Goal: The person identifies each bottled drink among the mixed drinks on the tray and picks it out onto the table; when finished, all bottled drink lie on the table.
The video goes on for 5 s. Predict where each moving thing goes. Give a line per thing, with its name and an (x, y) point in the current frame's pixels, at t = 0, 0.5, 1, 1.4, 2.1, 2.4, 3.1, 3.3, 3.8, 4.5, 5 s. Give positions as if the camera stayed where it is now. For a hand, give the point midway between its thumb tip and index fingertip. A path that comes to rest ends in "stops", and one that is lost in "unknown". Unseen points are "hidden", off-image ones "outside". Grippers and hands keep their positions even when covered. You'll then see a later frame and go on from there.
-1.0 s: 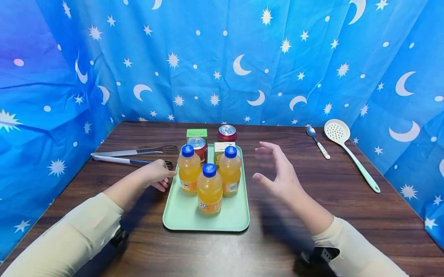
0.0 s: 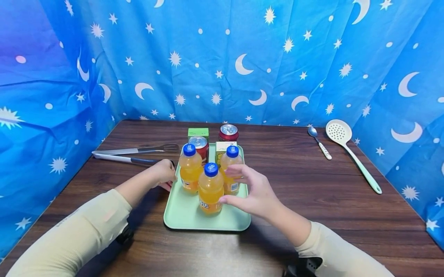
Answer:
orange soda bottle with blue cap: (211, 190) (211, 190) (211, 191) (211, 191) (212, 192) (213, 193) (228, 195) (232, 196) (250, 188) (266, 165) (270, 154)
right hand: (227, 183) (217, 186) (212, 184) (213, 183) (213, 185) (215, 187) (230, 188) (235, 189) (255, 181) (271, 159) (275, 148)

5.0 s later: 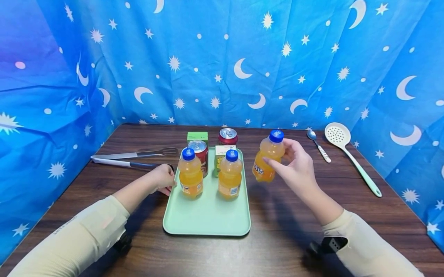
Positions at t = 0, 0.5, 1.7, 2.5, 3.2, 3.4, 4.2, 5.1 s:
orange soda bottle with blue cap: (269, 157) (271, 149) stops
right hand: (275, 151) (276, 141) (277, 137) (275, 138) (276, 138) (277, 139) (289, 144) (261, 157)

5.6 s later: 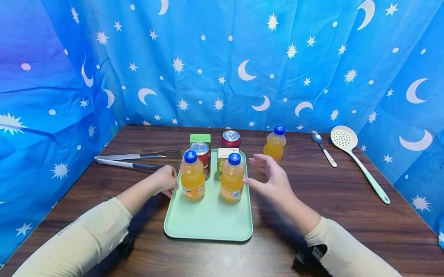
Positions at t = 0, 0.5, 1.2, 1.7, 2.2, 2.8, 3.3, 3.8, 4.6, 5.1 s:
orange soda bottle with blue cap: (232, 178) (232, 178) (233, 179) (232, 179) (232, 180) (237, 179) (246, 179) (259, 179) (275, 175) (278, 174)
right hand: (251, 167) (241, 171) (234, 172) (235, 171) (234, 172) (239, 173) (249, 174) (263, 172) (280, 167) (284, 166)

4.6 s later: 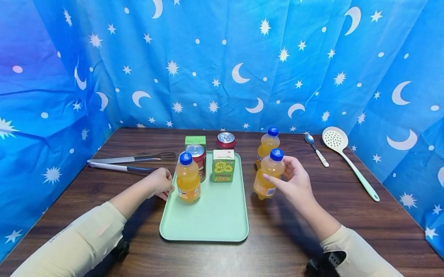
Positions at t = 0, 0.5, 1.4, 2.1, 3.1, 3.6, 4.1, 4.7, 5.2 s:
right hand: (274, 167) (278, 166) (280, 164) (280, 164) (295, 159) (271, 161) (249, 166) (231, 170) (219, 172)

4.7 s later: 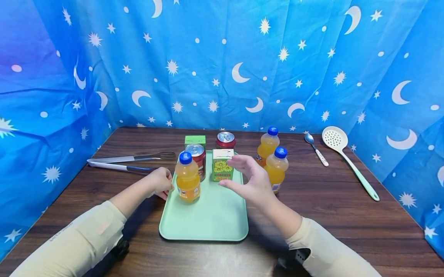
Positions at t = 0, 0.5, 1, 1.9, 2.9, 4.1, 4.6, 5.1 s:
orange soda bottle with blue cap: (188, 178) (188, 178) (188, 178) (188, 178) (187, 178) (190, 179) (201, 187) (218, 185)
right hand: (230, 170) (218, 171) (209, 170) (193, 171) (189, 168) (192, 170) (205, 176) (224, 176)

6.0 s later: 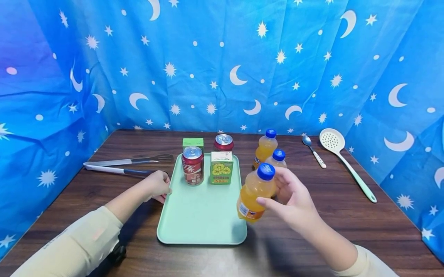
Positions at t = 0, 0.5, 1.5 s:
orange soda bottle with blue cap: (257, 193) (270, 201) (277, 210)
right hand: (264, 184) (279, 192) (285, 201)

